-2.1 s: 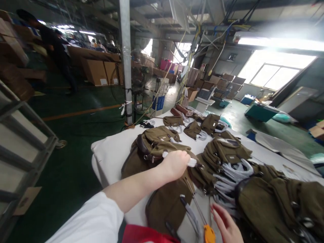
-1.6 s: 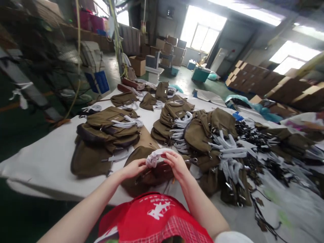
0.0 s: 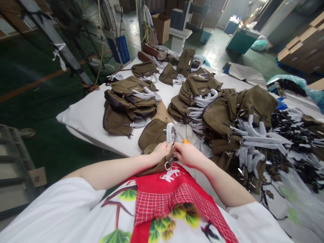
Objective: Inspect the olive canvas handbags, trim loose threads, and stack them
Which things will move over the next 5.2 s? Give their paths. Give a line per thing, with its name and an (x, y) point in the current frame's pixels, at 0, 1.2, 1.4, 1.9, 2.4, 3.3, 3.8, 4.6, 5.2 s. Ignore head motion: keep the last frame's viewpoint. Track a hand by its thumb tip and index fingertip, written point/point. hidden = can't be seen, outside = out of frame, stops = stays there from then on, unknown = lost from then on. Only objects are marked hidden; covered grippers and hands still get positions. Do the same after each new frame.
orange air blow gun: (186, 142) (186, 142) (185, 144) (179, 147) (181, 144) (183, 139) (184, 136) (185, 138) (186, 139)
olive canvas handbag: (161, 159) (131, 134) (105, 134) (110, 132) (90, 154) (158, 137) stops
olive canvas handbag: (131, 89) (131, 89) (131, 89) (131, 89) (131, 89) (131, 89) (127, 84) (179, 140) (172, 156)
left hand: (173, 145)/(171, 150) (119, 126)/(117, 126) (86, 125)/(80, 128) (84, 129)/(83, 134) (48, 146)/(41, 146) (153, 126)/(155, 125) (150, 93)/(148, 91) (173, 130)/(174, 130) (183, 137)/(175, 147)
right hand: (176, 153)/(175, 153) (187, 137)/(185, 135) (187, 149)/(186, 149) (179, 152)/(186, 158) (179, 154)/(184, 161) (186, 144)/(186, 145) (186, 144)/(185, 146) (190, 134)/(185, 128) (196, 147)/(191, 140)

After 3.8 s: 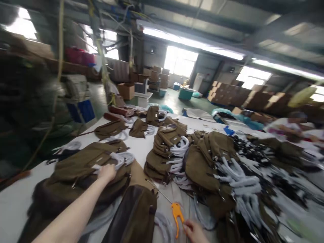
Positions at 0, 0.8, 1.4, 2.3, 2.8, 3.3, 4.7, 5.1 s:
orange air blow gun: (176, 210) (179, 217) (181, 223) (181, 223) (181, 223) (180, 216) outside (192, 210)
olive canvas handbag: (86, 165) outside outside outside outside hidden outside outside
left hand: (121, 166)/(117, 166) outside outside (162, 241)/outside outside/(114, 242) unknown
right hand: (183, 227)/(182, 230) outside/(179, 235) outside outside outside (185, 223)/(182, 216) outside (189, 212)/(191, 222)

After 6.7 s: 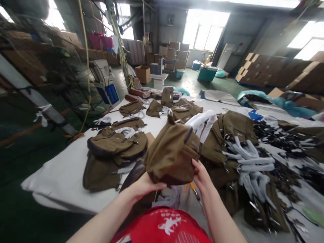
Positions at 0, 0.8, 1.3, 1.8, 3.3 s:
olive canvas handbag: (172, 154) (176, 208) (175, 206) (168, 207) (157, 189)
left hand: (160, 185)/(164, 171) (169, 179)/(169, 188) unknown
right hand: (193, 162)/(191, 157) (214, 191)/(215, 182) (167, 239)/(163, 227) (187, 188)/(186, 183) (158, 201)/(156, 189)

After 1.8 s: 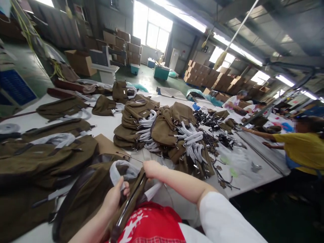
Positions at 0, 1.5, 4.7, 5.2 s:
olive canvas handbag: (129, 202) (108, 191) (111, 200) (107, 200)
left hand: (127, 175)/(127, 188) (97, 177)/(98, 171) unknown
right hand: (146, 175)/(145, 171) (111, 197)/(108, 187) (120, 201)/(109, 199) (120, 203)/(109, 200)

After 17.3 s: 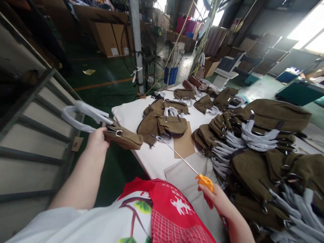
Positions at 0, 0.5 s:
orange air blow gun: (204, 181) (220, 188)
right hand: (200, 186)/(200, 193) (214, 189)/(212, 196)

